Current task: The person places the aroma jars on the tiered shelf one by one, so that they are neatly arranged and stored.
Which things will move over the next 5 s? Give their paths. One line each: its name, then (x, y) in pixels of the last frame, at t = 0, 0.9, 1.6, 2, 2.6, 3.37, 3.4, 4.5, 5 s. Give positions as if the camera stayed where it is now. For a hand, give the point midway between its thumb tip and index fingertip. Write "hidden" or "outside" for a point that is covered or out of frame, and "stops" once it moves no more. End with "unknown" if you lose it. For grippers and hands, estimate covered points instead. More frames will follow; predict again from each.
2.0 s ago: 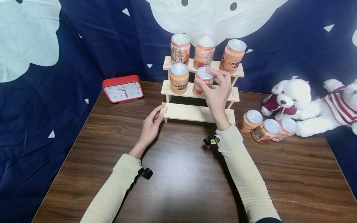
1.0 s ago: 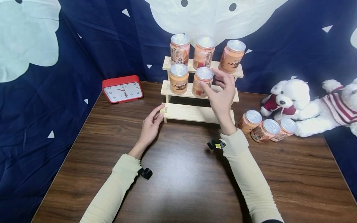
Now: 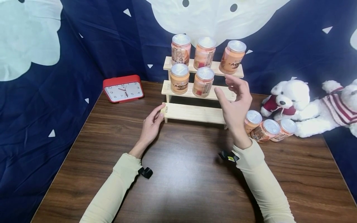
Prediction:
peach aroma jar with silver lid: (283, 129) (283, 129) (283, 129) (283, 129) (283, 129) (283, 130) (283, 130) (286, 131) (296, 130)
right hand: (217, 82) (239, 95) (264, 105) (277, 111) (284, 118) (284, 124) (283, 124) (288, 126) (302, 125)

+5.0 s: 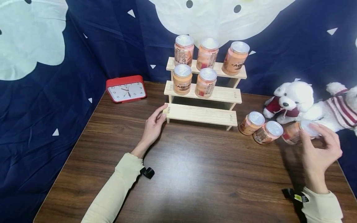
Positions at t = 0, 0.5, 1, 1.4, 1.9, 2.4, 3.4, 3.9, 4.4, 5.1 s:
peach aroma jar with silver lid: (300, 132) (305, 129) (287, 122) (273, 117) (257, 108) (245, 101) (236, 91) (232, 87) stops
right hand: (305, 126) (313, 124) (294, 117) (280, 109) (261, 101) (247, 93) (235, 83) (231, 79) (231, 78) (241, 86)

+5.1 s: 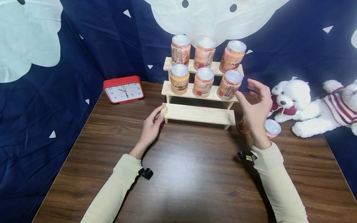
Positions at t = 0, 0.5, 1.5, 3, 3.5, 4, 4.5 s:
peach aroma jar with silver lid: (270, 130) (270, 130) (270, 130) (265, 132) (266, 132) (272, 131) (282, 130)
right hand: (239, 86) (248, 98) (272, 116) (267, 128) (268, 128) (276, 127) (288, 125)

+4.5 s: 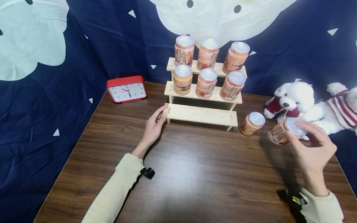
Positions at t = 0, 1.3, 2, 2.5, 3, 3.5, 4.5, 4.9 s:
peach aroma jar with silver lid: (287, 131) (253, 122) (229, 119) (212, 116) (201, 114) (193, 110) (187, 105) (186, 105)
right hand: (291, 127) (255, 116) (227, 114) (208, 114) (198, 111) (188, 107) (181, 101) (181, 101)

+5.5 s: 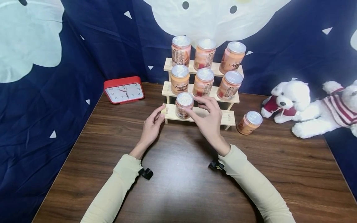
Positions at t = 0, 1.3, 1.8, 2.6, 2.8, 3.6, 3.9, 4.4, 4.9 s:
right hand: (185, 103) (229, 108) (241, 110) (248, 116) (247, 117) (248, 119) (249, 120) (253, 116) (246, 114)

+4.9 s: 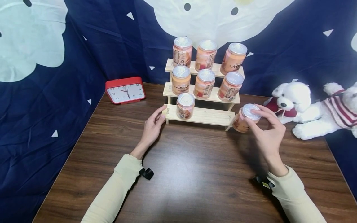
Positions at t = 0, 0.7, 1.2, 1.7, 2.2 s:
orange aroma jar with silver lid: (247, 118) (227, 117) (219, 115) (215, 112) (215, 110)
right hand: (246, 114) (225, 113) (216, 111) (212, 109) (213, 107)

